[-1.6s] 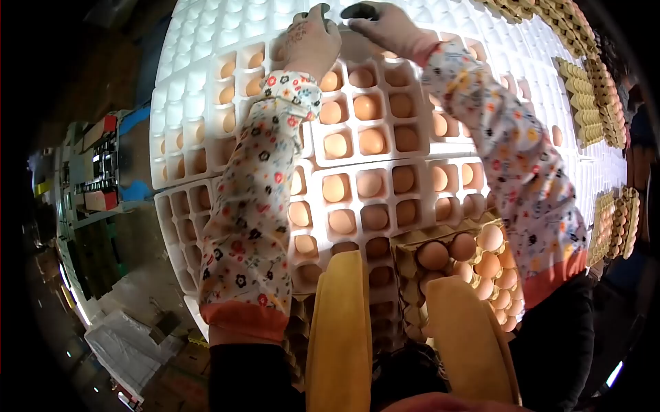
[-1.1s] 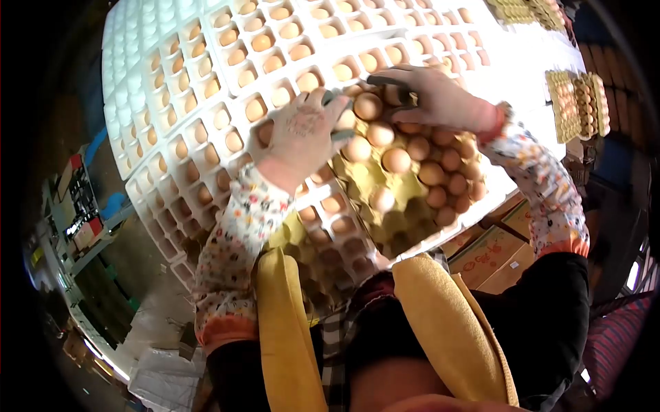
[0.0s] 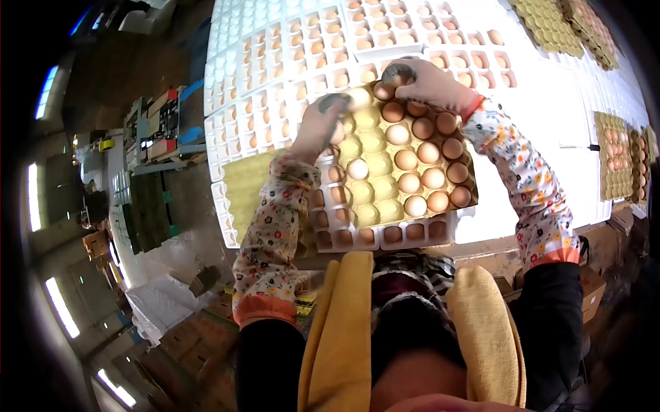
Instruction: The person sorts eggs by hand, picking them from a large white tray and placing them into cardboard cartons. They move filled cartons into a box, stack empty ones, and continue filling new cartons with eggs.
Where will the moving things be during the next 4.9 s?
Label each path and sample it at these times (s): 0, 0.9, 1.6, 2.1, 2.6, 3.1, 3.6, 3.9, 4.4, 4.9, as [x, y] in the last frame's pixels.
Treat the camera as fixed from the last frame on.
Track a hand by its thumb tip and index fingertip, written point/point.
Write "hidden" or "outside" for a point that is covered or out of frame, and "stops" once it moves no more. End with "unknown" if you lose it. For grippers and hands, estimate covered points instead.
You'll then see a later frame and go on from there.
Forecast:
handful of brown eggs: [346, 111] [217, 73] hidden hidden hidden hidden hidden hidden hidden hidden
handful of brown eggs: [397, 79] [220, 65] hidden hidden hidden hidden hidden hidden hidden hidden
handful of brown eggs: hidden hidden hidden [431, 91] [465, 90] [454, 113] [471, 129] [515, 126] [463, 8] [459, 3]
handful of brown eggs: hidden hidden hidden [404, 87] [366, 114] [392, 109] [412, 99] [422, 73] outside outside
left hand: [350, 105]/[346, 98] [218, 73]/[212, 75] [224, 79]/[215, 73] [407, 95]/[401, 67] [371, 94]/[367, 87] [393, 107]/[381, 95] [412, 110]/[405, 91] [426, 74]/[417, 64] outside [423, 0]/outside
right hand: [396, 91]/[387, 81] [226, 68]/[219, 59] [230, 84]/[233, 83] [449, 97]/[448, 81] [456, 67]/[448, 68] [460, 123]/[453, 103] [470, 135]/[466, 104] [514, 115]/[501, 108] [465, 3]/outside [471, 1]/outside

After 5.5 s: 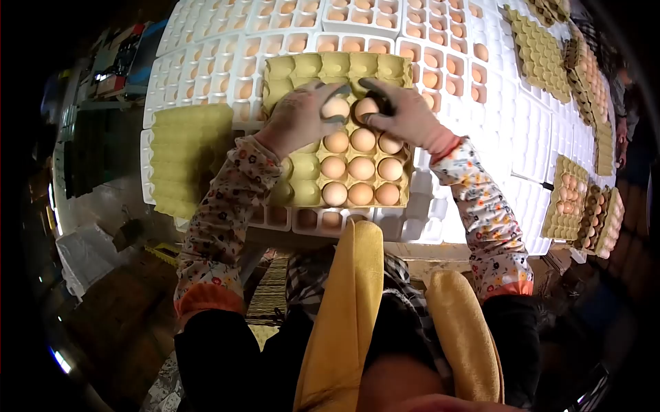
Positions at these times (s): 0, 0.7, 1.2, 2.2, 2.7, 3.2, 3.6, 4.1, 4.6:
handful of brown eggs: [335, 110] [360, 138] [490, 93] [460, 88] hidden hidden hidden hidden hidden
handful of brown eggs: [368, 110] [405, 158] [505, 151] [473, 72] hidden hidden hidden hidden hidden
handful of brown eggs: hidden hidden hidden [385, 174] [327, 165] [324, 188] [360, 191] [425, 103] [462, 108]
handful of brown eggs: hidden hidden hidden [381, 175] [381, 175] [385, 169] [405, 182] [477, 150] [512, 121]
left hand: [333, 115]/[339, 88] [357, 149]/[363, 123] [497, 107]/[490, 87] [451, 200]/[460, 181] [320, 165]/[321, 141] [320, 206]/[321, 172] [354, 212]/[356, 180] [429, 124]/[426, 111] [494, 113]/[495, 96]
right hand: [376, 114]/[370, 86] [405, 179]/[401, 155] [508, 136]/[500, 128] [471, 48]/[472, 37] [387, 172]/[387, 142] [380, 163]/[379, 145] [404, 205]/[399, 175] [476, 168]/[478, 140] [517, 119]/[513, 109]

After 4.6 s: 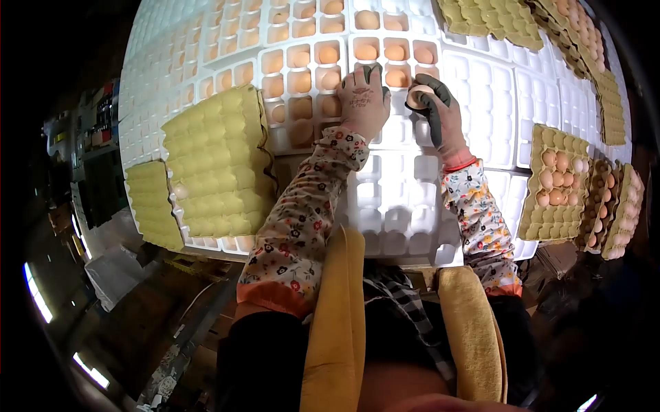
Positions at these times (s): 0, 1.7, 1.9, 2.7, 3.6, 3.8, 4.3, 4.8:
yellow-green cardboard egg tray: [219, 165] [219, 165] [222, 156] [223, 155] [138, 216] [145, 209] stops
pale cream egg: [179, 191] [229, 190] [339, 136] [560, 161] hidden hidden hidden hidden
handful of brown eggs: hidden hidden hidden hidden [182, 217] [182, 217] [183, 201] [185, 198]
handful of brown eggs: hidden hidden hidden hidden [209, 215] [209, 215] [202, 204] [188, 182]
left hand: [386, 93]/[379, 71] [217, 228]/[185, 197] [252, 209]/[214, 177] [253, 180]/[232, 164] [159, 236]/[139, 223] [171, 231]/[149, 214] [190, 209]/[180, 188] [189, 207]/[182, 181]
right hand: [416, 93]/[414, 79] [212, 201]/[212, 176] [317, 139]/[326, 134] [557, 153]/[561, 152] [269, 224]/[273, 205] [218, 237]/[220, 214] [185, 202]/[190, 196] [177, 199]/[179, 174]

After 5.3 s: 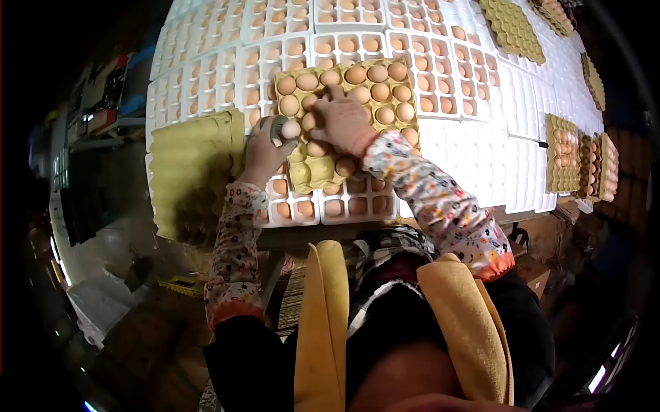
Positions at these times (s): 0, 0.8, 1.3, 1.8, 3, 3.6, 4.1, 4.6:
handful of brown eggs: [288, 130] [437, 122] [445, 167] hidden hidden hidden hidden hidden
handful of brown eggs: [322, 113] [454, 132] [456, 162] hidden hidden hidden hidden hidden
handful of brown eggs: hidden hidden hidden hidden [415, 137] [408, 104] [448, 163] [456, 191]
handful of brown eggs: hidden hidden hidden hidden [392, 133] [388, 106] [415, 189] [424, 192]
left hand: [295, 141]/[283, 118] [438, 141]/[438, 132] [452, 177]/[454, 160] [393, 181]/[396, 154] [399, 149]/[387, 127] [389, 130]/[391, 106] [419, 203]/[419, 186] [440, 199]/[431, 188]
right hand: [317, 132]/[318, 112] [460, 146]/[465, 129] [458, 172]/[459, 154] [428, 112]/[425, 101] [418, 144]/[419, 125] [414, 119]/[412, 101] [448, 174]/[451, 153] [451, 202]/[456, 183]

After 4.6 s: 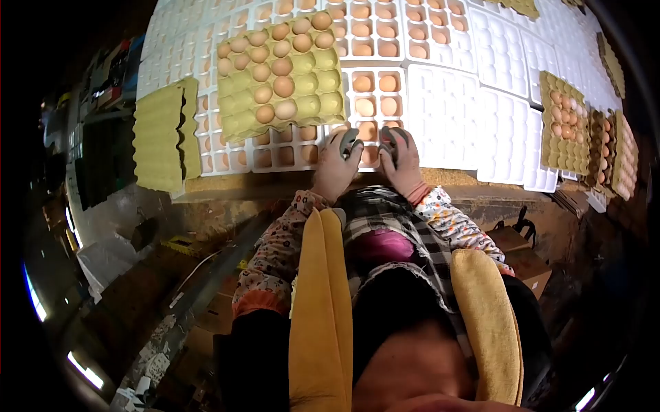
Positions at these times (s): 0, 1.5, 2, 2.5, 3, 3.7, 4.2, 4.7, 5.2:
empty yellow-green cardboard egg tray: [510, 5] [510, 5] [510, 5] [510, 5] [510, 5] outside outside [150, 142] [162, 127]
handful of brown eggs: hidden [227, 84] [213, 73] outside outside outside hidden hidden hidden
handful of brown eggs: hidden [293, 81] [277, 61] outside outside outside hidden hidden hidden
left hand: [359, 145]/[351, 133] [232, 88]/[232, 72] [214, 67]/[221, 56] outside outside [421, 20]/[427, 10] [242, 117]/[232, 102] [190, 174]/[180, 178] [219, 87]/[211, 64]
right hand: [382, 152]/[390, 131] [287, 75]/[290, 65] [273, 70]/[275, 52] outside outside outside [296, 4]/outside [165, 189]/[158, 178] [232, 68]/[234, 43]

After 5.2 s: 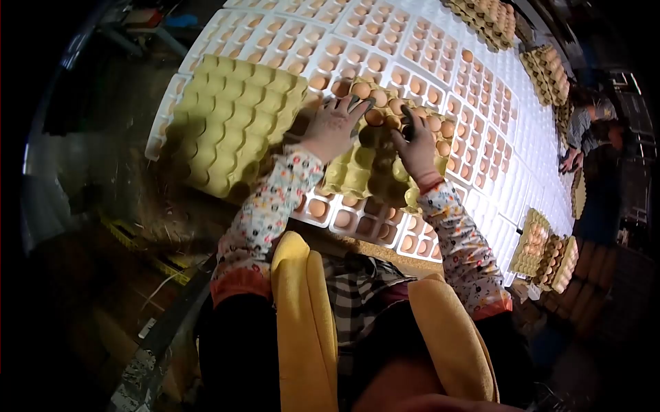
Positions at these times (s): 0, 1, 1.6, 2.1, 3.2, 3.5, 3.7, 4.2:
handful of brown eggs: [351, 98] [381, 92] [494, 130] [514, 123] hidden hidden hidden hidden
handful of brown eggs: [400, 121] [428, 115] [503, 189] [521, 144] hidden hidden hidden hidden
handful of brown eggs: hidden hidden hidden hidden [422, 122] [422, 120] [421, 130] [433, 136]
handful of brown eggs: hidden hidden hidden hidden [449, 127] [468, 134] [436, 123] [449, 140]
left hand: [353, 133]/[362, 103] [378, 102]/[382, 82] [508, 140]/[489, 133] [517, 127]/[514, 122] [421, 122]/[431, 108] [428, 123]/[419, 113] [420, 136]/[421, 119] [430, 146]/[433, 128]
right hand: [391, 133]/[404, 109] [422, 126]/[421, 106] [511, 183]/[501, 179] [523, 149]/[522, 144] [450, 132]/[448, 116] [468, 118]/[461, 116] [440, 125]/[438, 110] [447, 147]/[444, 142]

